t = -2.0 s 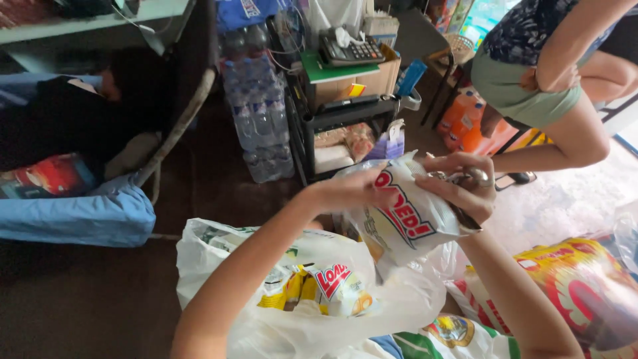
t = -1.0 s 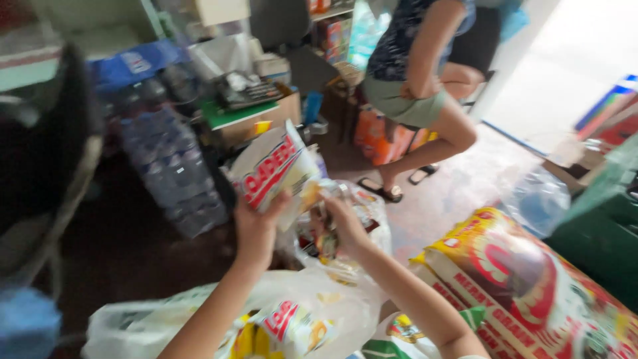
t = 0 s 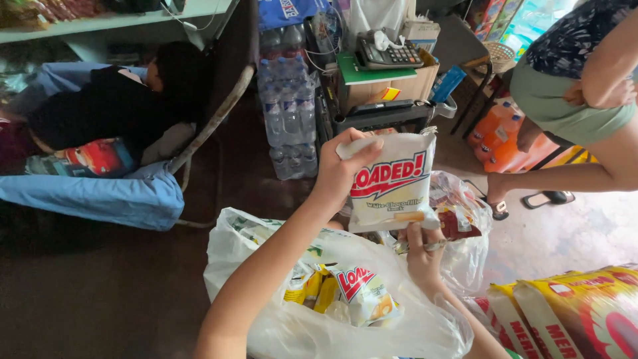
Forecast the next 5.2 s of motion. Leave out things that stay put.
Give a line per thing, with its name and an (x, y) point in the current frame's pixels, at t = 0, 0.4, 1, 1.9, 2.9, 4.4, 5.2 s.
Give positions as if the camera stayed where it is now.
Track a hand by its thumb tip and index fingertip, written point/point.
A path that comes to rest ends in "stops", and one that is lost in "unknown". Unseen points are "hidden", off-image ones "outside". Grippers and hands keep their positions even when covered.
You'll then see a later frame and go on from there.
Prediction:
metal hole punch: (429, 245) (434, 247) (499, 113) (431, 122) (428, 127) (492, 158) (461, 208)
white Loaded snack packet: (391, 183) (396, 181) (405, 196) (402, 202) (393, 198) (368, 252) (349, 305)
left hand: (386, 150)/(372, 157) (394, 132)/(372, 152) (410, 153)/(400, 161) (406, 158)/(400, 166) (381, 145)/(386, 140) (367, 245)/(358, 243) (355, 276)/(352, 277)
right hand: (418, 222)/(408, 230) (422, 222)/(414, 227) (623, 73)/(530, 58) (479, 46)/(421, 75) (455, 59)/(423, 80) (562, 95)/(514, 81) (472, 173)/(473, 175)

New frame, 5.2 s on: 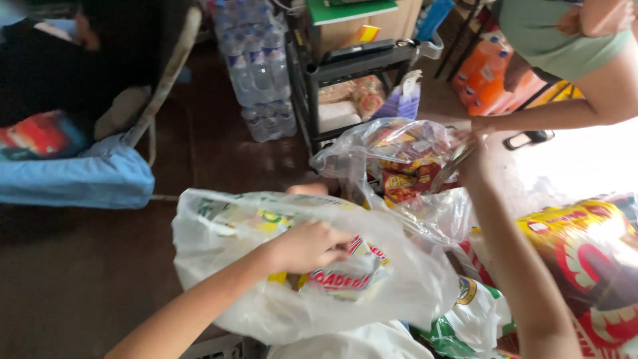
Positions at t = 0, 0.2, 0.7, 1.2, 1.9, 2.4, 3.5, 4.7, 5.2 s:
metal hole punch: (454, 165) (427, 169) hidden hidden (465, 176) (586, 215) (505, 96) (438, 104) (442, 103)
white Loaded snack packet: (342, 277) (334, 279) (352, 261) stops
white Loaded snack packet: hidden hidden hidden hidden (419, 182) (476, 211) (401, 202) (384, 206) (386, 209)
left hand: (346, 255)/(343, 254) (336, 250)/(327, 252) (325, 198)/(355, 168) (328, 203)/(337, 170) (398, 214)/(410, 189) (456, 207)/(455, 182) (370, 166)/(384, 159) (360, 168)/(373, 167) (360, 174)/(374, 170)
right hand: (467, 125)/(467, 127) (413, 173)/(410, 168) (376, 152)/(389, 146) (382, 158)/(385, 147) (442, 183)/(446, 181) (544, 205)/(549, 214) outside outside/(433, 2) outside

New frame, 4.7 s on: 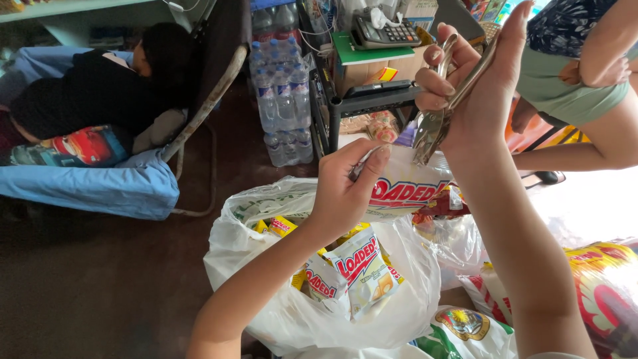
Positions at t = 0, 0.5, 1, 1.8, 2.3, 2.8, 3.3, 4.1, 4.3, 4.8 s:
metal hole punch: (444, 105) (447, 104) (439, 102) (440, 103) (440, 103) (429, 101) (435, 103) (435, 104) (432, 104) (372, 121)
white Loaded snack packet: (401, 185) (402, 187) (399, 186) (398, 186) (398, 186) (386, 185) (390, 188) (393, 188) (389, 187) (362, 213)
left hand: (384, 152)/(392, 156) (384, 155)/(393, 158) (384, 154)/(392, 158) (381, 154)/(390, 159) (380, 155)/(390, 156) (371, 151)/(383, 156) (373, 152)/(383, 157) (376, 154)/(388, 154) (383, 151)/(392, 145) (420, 115)/(389, 42)
right hand: (529, 13)/(440, 37) (525, 12)/(445, 35) (499, 12)/(443, 39) (502, 10)/(442, 38) (500, 12)/(442, 39) (492, 12)/(439, 38) (497, 8)/(440, 34) (487, 13)/(437, 40) (487, 15)/(436, 42) (381, 59)/(374, 81)

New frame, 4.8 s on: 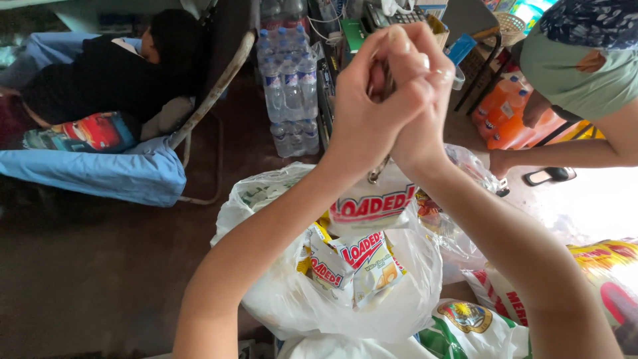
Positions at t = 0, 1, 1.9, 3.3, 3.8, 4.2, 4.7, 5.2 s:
metal hole punch: (384, 110) (517, 170) (414, 202) (418, 197) (435, 195) (454, 193) (494, 189) (494, 169)
white Loaded snack packet: (371, 202) (334, 235) (320, 202) hidden hidden hidden hidden hidden
left hand: (434, 103)/(404, 28) (332, 213)/(354, 201) (307, 193)/(307, 186) unknown
right hand: (396, 44)/(388, 68) (565, 114)/(492, 136) (406, 204)/(409, 201) (409, 212)/(409, 206) (380, 196)/(381, 198) (374, 187)/(379, 194) (476, 208)/(473, 201) (469, 172)/(473, 203)

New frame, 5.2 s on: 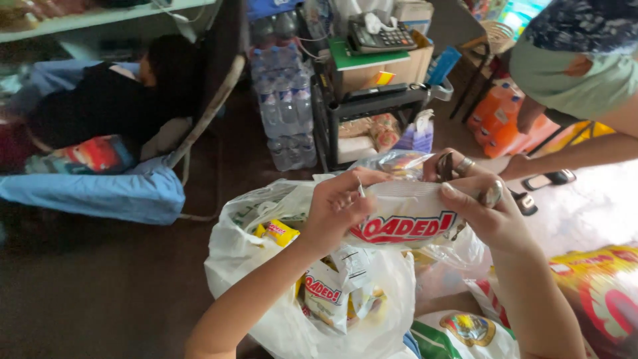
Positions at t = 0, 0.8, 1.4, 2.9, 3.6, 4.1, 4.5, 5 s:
metal hole punch: (467, 184) (381, 174) (391, 107) (358, 118) (359, 120) (359, 120) (358, 119) (327, 111)
white Loaded snack packet: (404, 216) (328, 202) (347, 192) (347, 191) (347, 191) (347, 192) (344, 193) (326, 198)
left hand: (374, 200)/(386, 183) (318, 199)/(323, 177) (331, 172)/(333, 176) (332, 170)/(330, 178) (332, 169)/(328, 178) (332, 170)/(324, 182) (330, 171)/(323, 184) (360, 100)/(345, 55)
right hand: (443, 188)/(451, 217) (341, 179)/(350, 198) (475, 45)/(409, 5) (386, 32)/(346, 67) (381, 36)/(348, 69) (383, 36)/(349, 71) (383, 37)/(349, 68) (327, 69)/(325, 84)

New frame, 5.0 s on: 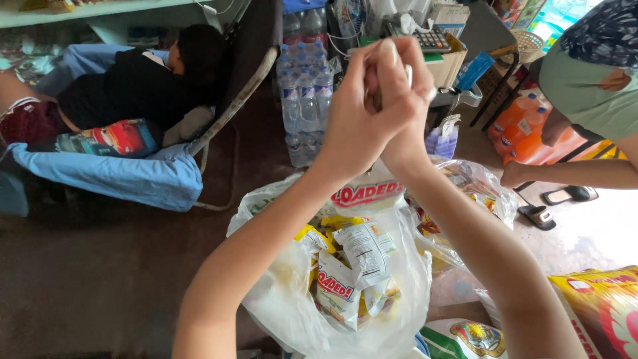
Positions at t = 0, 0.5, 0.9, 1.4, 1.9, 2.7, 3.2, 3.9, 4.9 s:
metal hole punch: (377, 105) (405, 99) (506, 98) (518, 138) (429, 206) (475, 184) (585, 165) (461, 179) (470, 111)
white Loaded snack packet: (367, 191) (358, 188) (364, 218) (355, 240) (358, 291) (332, 314) hidden hidden hidden
white Loaded snack packet: hidden hidden hidden hidden hidden (438, 185) (497, 168) (395, 196) (394, 140)
left hand: (414, 95)/(400, 50) (402, 186)/(380, 54) (356, 194)/(365, 188) (357, 221)/(350, 219) (361, 272)/(360, 273) (319, 325)/(302, 295) (354, 278)/(353, 246) (393, 196)/(390, 172) (348, 172)/(360, 149)
right hand: (383, 63)/(377, 78) (459, 30)/(408, 52) (580, 24)/(550, 19) (554, 100)/(530, 97) (424, 222)/(420, 214) (463, 182)/(459, 178) (566, 138)/(556, 144) (421, 188)/(421, 177) (439, 99)/(456, 129)

